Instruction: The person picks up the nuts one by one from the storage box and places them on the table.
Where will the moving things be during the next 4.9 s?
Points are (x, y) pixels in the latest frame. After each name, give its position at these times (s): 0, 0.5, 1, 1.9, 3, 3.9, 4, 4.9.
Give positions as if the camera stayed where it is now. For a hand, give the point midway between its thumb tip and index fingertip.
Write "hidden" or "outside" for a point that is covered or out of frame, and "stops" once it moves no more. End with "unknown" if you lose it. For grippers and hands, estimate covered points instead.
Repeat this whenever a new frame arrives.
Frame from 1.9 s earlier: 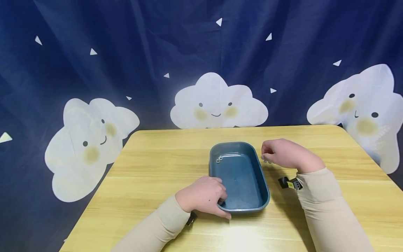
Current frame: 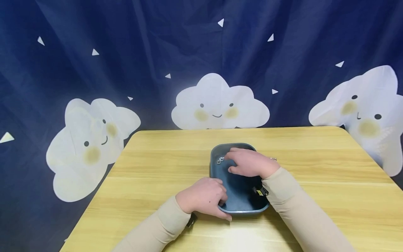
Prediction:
small silver hex nut: (222, 159) (222, 159) (221, 159) (230, 167) hidden (269, 155) (272, 155) (277, 158)
right hand: (226, 165) (222, 164) (223, 163) (232, 171) (239, 172) (268, 158) (271, 157) (279, 159)

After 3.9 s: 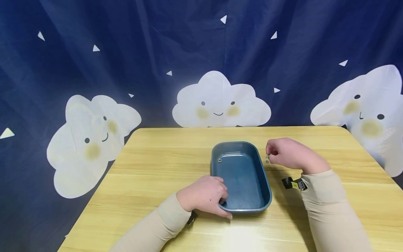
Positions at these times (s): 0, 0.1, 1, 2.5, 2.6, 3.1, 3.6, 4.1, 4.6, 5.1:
small silver hex nut: (271, 154) (273, 154) (278, 158) stops
right hand: (270, 157) (273, 156) (280, 158) (274, 150) (271, 150) (256, 156) (240, 165) (224, 166) (220, 167) (221, 170)

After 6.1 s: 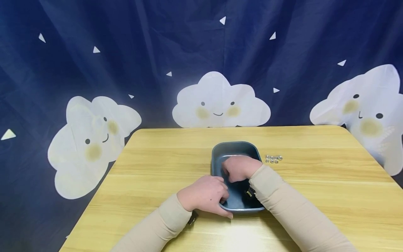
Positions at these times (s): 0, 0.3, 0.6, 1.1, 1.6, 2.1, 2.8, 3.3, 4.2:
small silver hex nut: hidden (226, 171) (231, 167) (250, 161) (270, 155) (277, 155) (281, 158) (281, 162) (280, 162)
right hand: (229, 177) (229, 175) (233, 169) (254, 160) (270, 157) (277, 156) (282, 159) (282, 162) (281, 163)

